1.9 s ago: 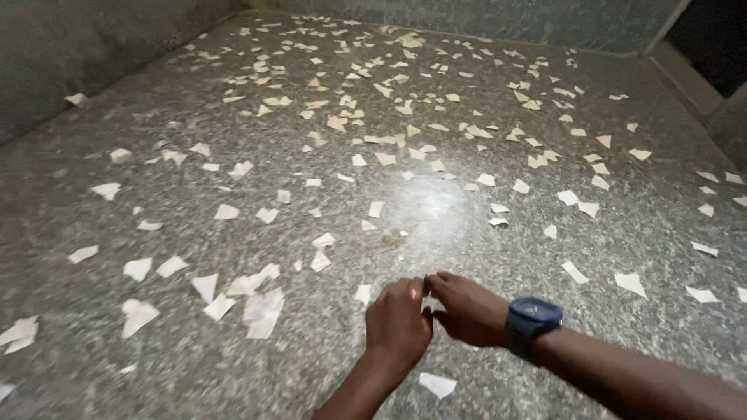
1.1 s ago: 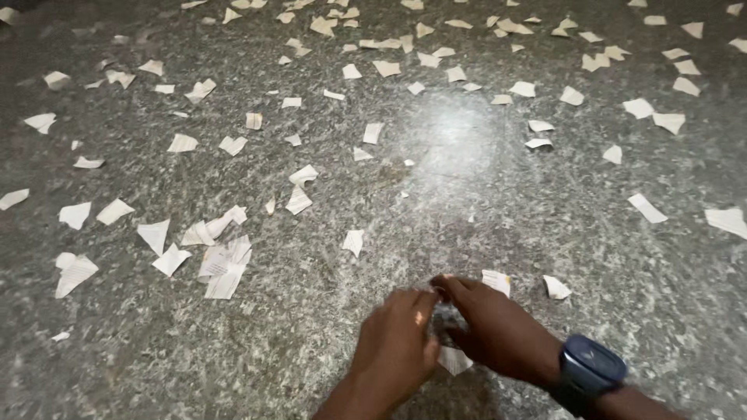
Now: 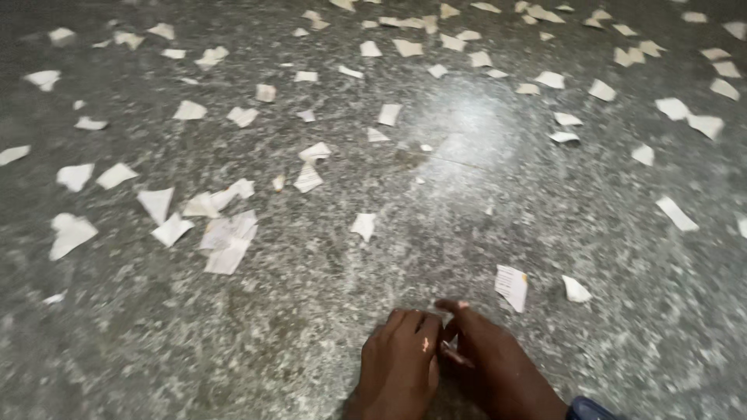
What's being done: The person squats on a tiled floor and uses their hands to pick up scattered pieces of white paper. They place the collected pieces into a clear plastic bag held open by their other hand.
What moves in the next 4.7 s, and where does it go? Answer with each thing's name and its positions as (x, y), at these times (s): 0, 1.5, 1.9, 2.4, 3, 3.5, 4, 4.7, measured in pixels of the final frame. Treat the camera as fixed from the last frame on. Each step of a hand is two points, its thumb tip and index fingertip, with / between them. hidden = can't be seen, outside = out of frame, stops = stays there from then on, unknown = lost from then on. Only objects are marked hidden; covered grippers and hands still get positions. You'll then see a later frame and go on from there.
white paper scrap: (449, 348) outside outside hidden hidden hidden hidden hidden
printed paper scrap with orange spot: (511, 286) (511, 286) (511, 286) (511, 286) (511, 286) (511, 286) (511, 286) (447, 320)

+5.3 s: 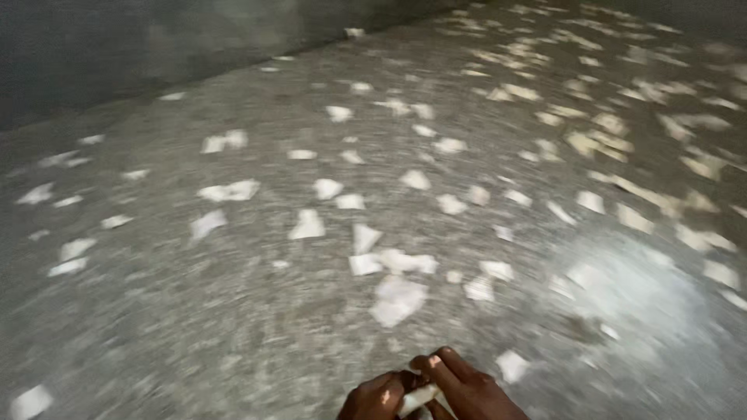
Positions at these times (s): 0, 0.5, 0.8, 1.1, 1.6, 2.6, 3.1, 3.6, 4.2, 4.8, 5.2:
printed paper scrap with orange spot: (417, 399) outside outside hidden outside hidden hidden hidden hidden hidden hidden
small curled white paper scrap: outside outside outside outside outside outside outside outside outside (634, 311) (590, 283)
left hand: (398, 371)/(419, 377) outside outside unknown
right hand: (430, 397)/(414, 368) outside unknown

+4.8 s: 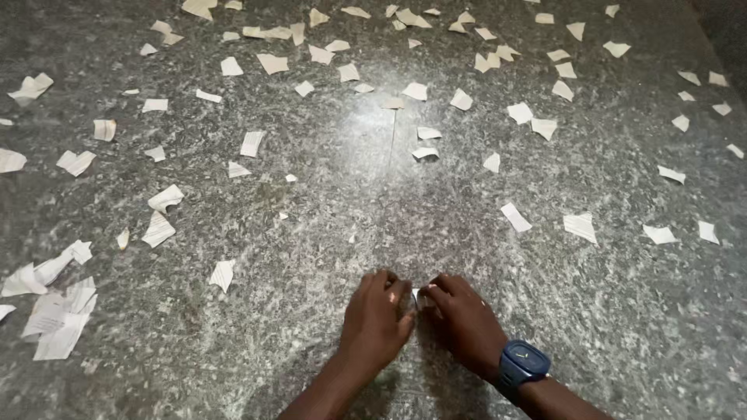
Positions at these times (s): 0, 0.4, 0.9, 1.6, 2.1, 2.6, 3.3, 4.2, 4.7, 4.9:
small curled white paper scrap: (416, 294) (362, 318) (265, 362) hidden hidden hidden hidden hidden hidden hidden
left hand: (412, 315)/(404, 281) (406, 321)/(402, 293) (257, 381)/(259, 371) unknown
right hand: (427, 315)/(422, 294) (415, 315)/(410, 299) (274, 363)/(265, 347) unknown

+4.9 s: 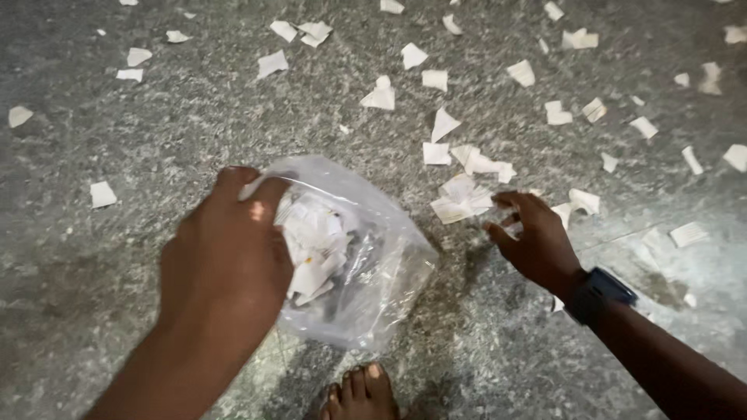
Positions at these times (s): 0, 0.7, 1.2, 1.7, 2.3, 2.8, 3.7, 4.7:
clear plastic bag: (344, 251) (344, 223) (346, 217) (346, 215) (345, 220) (344, 218) stops
printed paper scrap: (459, 189) (460, 180) (461, 174) (464, 171) (473, 167) (476, 181) (489, 216) (482, 218)
left hand: (271, 241)/(277, 186) (280, 245)/(292, 176) (282, 242)/(293, 175) (287, 234)/(291, 172) (286, 230)/(288, 177) stops
right hand: (488, 229)/(496, 197) (437, 182)/(441, 159) (457, 165)/(455, 162) (479, 174)/(475, 171) (484, 184)/(492, 157) (495, 187)/(502, 154) (507, 216)/(515, 213) (507, 236)/(491, 220)

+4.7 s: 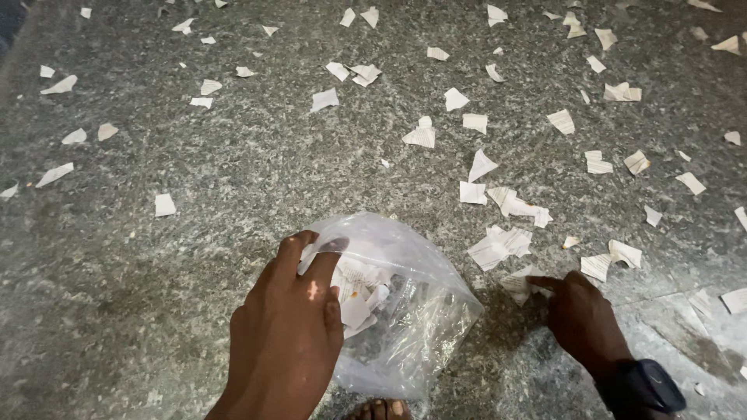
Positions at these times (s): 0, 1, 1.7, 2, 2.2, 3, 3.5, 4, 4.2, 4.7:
printed paper scrap: (525, 281) (419, 295) hidden hidden hidden hidden hidden hidden hidden hidden
printed paper scrap: (517, 289) (517, 289) (517, 289) (535, 289) (528, 287) (476, 288) (382, 314) hidden hidden hidden
left hand: (326, 299)/(332, 239) (326, 298)/(329, 242) (337, 294)/(327, 242) (340, 293)/(327, 242) (342, 293)/(329, 241) (336, 295)/(319, 250) (337, 302)/(319, 254) (341, 295)/(320, 249) (344, 295)/(323, 251) (346, 295)/(328, 243)
right hand: (552, 303)/(535, 282) (434, 320)/(426, 272) (552, 275)/(566, 252) (539, 290)/(561, 268) (537, 288)/(558, 267) (500, 291)/(515, 264) (400, 330)/(407, 293) (552, 299)/(572, 279) (579, 341)/(603, 311) (583, 369)/(597, 340)

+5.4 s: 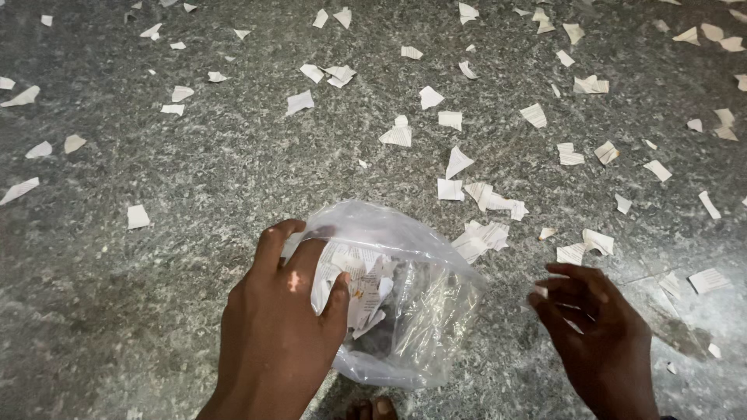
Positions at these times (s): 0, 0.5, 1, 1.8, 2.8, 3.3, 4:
clear plastic bag: (388, 294) (386, 295) (382, 295) (381, 293) (377, 296) stops
white paper scrap: (539, 292) (396, 284) hidden hidden hidden hidden hidden
large printed paper scrap: (469, 245) (469, 245) (469, 245) (486, 243) (489, 235) (403, 299) (373, 335)
left hand: (338, 281)/(318, 235) (340, 287)/(318, 237) (331, 283)/(309, 236) (325, 286)/(301, 240) (323, 287)/(298, 240) (329, 289)/(302, 239) (323, 290)/(295, 241)
right hand: (538, 300)/(550, 273) (408, 304)/(425, 261) (495, 253)/(509, 225) (485, 254)/(506, 223) (492, 254)/(497, 238) (390, 313)/(396, 279) (431, 285)/(439, 250)

